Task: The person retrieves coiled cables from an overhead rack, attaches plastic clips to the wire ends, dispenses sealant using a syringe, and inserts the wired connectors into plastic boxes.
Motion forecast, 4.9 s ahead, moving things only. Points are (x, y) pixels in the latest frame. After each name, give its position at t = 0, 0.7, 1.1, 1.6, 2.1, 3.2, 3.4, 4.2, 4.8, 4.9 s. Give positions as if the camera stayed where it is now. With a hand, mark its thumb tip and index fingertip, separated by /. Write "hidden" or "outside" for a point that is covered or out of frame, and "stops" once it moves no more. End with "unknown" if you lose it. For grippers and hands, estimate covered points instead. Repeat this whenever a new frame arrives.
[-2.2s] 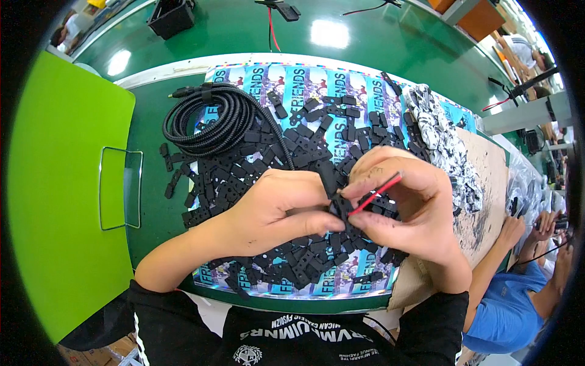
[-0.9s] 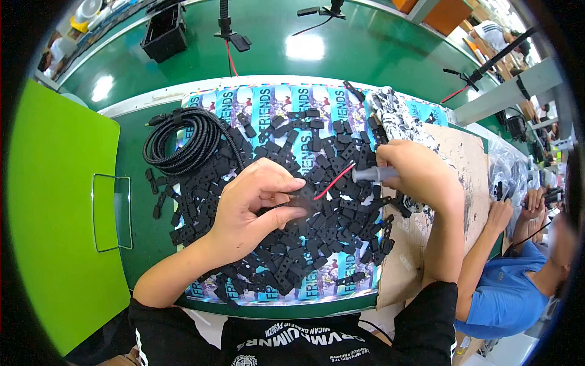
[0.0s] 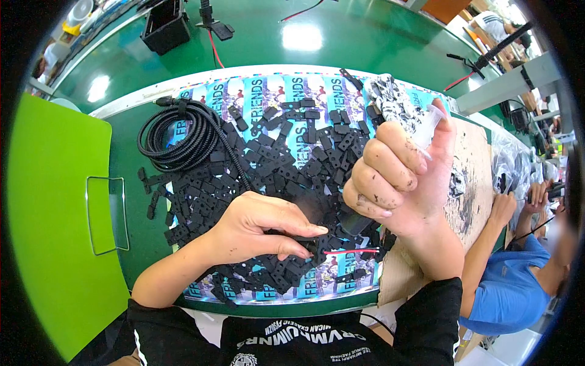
coiled black corrugated cable: (180, 135) (185, 135) (185, 136) (187, 135) (188, 135) (186, 136) (186, 135) (122, 138) (223, 137) (230, 132)
clear plastic sealant syringe: (402, 157) (394, 170) (394, 171) (390, 171) (391, 170) (429, 188) (458, 218) (368, 200) stops
black plastic box: (165, 27) (165, 27) (165, 27) (165, 27) (165, 27) (165, 27) (165, 27) (165, 27) outside (253, 7)
left hand: (302, 255)/(322, 232) (308, 260)/(324, 240) (311, 260)/(325, 230) (314, 266)/(318, 244) (314, 266)/(317, 248) (311, 252)/(303, 232) (316, 259)/(301, 234) (289, 128)/(263, 112) (263, 16)/(244, 12) (242, 2)/(237, 11)
right hand: (442, 95)/(426, 169) (427, 117)/(411, 184) (427, 115)/(409, 187) (418, 113)/(404, 189) (422, 113)/(406, 188) (485, 143)/(438, 215) (474, 236)/(422, 230) (458, 225)/(436, 209) (397, 120)/(410, 103) (400, 117)/(414, 97)

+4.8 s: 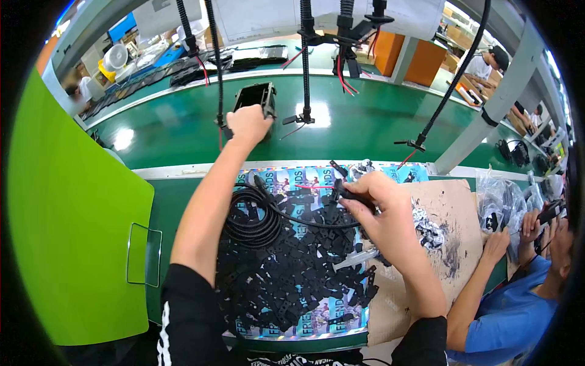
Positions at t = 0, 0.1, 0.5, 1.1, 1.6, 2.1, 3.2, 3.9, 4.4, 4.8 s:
coiled black corrugated cable: (249, 216) (252, 214) (299, 232) (237, 204) (249, 201) (250, 202) (245, 206) (249, 208) (253, 200) (228, 207)
black plastic box: (255, 105) (264, 117) (252, 207) (279, 209) (278, 211) (278, 211) (289, 211) (301, 219) (305, 223) (251, 259)
left hand: (272, 120)/(258, 115) (256, 115)/(253, 119) (208, 214)/(222, 203) (244, 239)/(243, 210) (240, 234)/(245, 218) (245, 239)/(247, 217) (262, 246)/(260, 220) (276, 247)/(279, 231) (273, 246)/(261, 206) (268, 246)/(265, 218)
right hand: (344, 203)/(351, 191) (346, 201)/(352, 188) (324, 222)/(329, 208) (318, 232)/(323, 226) (326, 222)/(334, 224) (326, 225)/(335, 226) (318, 234)/(316, 221) (308, 239)/(308, 227) (306, 245)/(310, 240) (328, 207)/(320, 202)

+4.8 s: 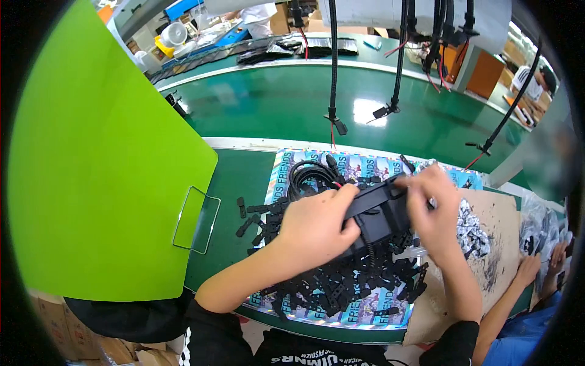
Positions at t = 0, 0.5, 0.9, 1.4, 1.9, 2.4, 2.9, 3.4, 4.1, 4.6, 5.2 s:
coiled black corrugated cable: (313, 178) (321, 199) (367, 227) (535, 280) (533, 210) (502, 229) stops
black plastic box: (375, 215) (260, 213) (216, 214) (444, 264) (489, 285) (522, 279) stops
coiled black corrugated cable: hidden hidden hidden hidden hidden hidden hidden hidden (307, 124) (317, 184) (329, 182)
left hand: (347, 222)/(347, 194) (223, 239)/(208, 208) (185, 243)/(156, 233) (402, 268)/(422, 236) (489, 273)/(482, 277) (452, 293)/(463, 270) (295, 225)/(313, 182) (270, 209)/(280, 151) (181, 209)/(198, 209) (333, 183)/(322, 204) (341, 227)/(329, 224)
right hand: (412, 191)/(405, 185) (323, 185)/(333, 172) (377, 224)/(384, 193) unknown

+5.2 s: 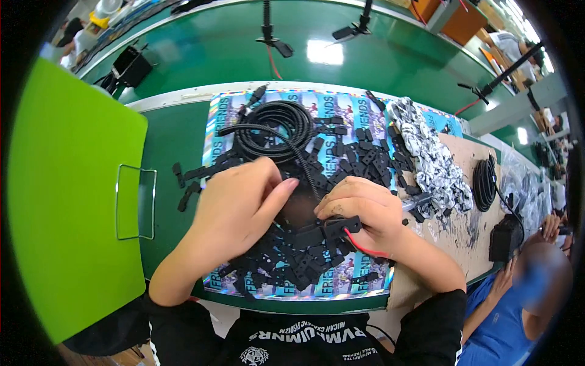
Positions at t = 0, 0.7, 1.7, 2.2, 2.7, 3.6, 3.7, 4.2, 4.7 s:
clear plastic sealant syringe: (413, 201) (413, 201) (394, 206) (428, 190) (412, 206) (403, 207) (403, 208) (406, 212) (408, 209)
coiled black corrugated cable: (273, 131) (283, 130) (286, 133) (279, 133) (281, 135) (281, 137) (282, 138) (285, 139) (287, 140)
left hand: (296, 192)/(280, 188) (314, 238)/(336, 212) (329, 227)/(338, 216) (328, 277)/(340, 266) (344, 295)/(344, 280) (343, 296)/(348, 283) (341, 296)/(349, 284) (343, 289)/(350, 284) (346, 287)/(350, 281)
right hand: (332, 225)/(326, 211) (328, 230)/(330, 217) (402, 214)/(396, 197) (477, 192)/(427, 210) (435, 158)/(431, 224) (419, 160)/(421, 222) (418, 160)/(421, 223) (421, 162)/(423, 228) (425, 160)/(425, 227)

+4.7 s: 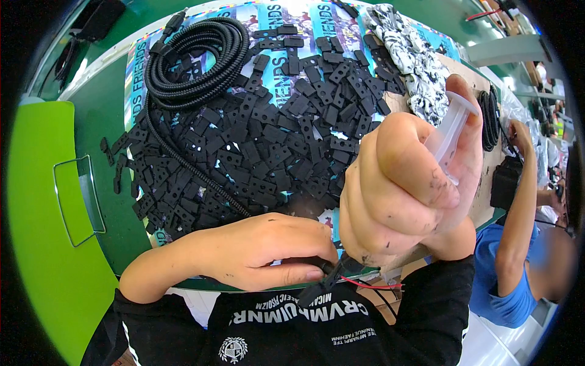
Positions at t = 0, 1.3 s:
right hand: (455, 61)/(456, 195) (441, 61)/(453, 189)

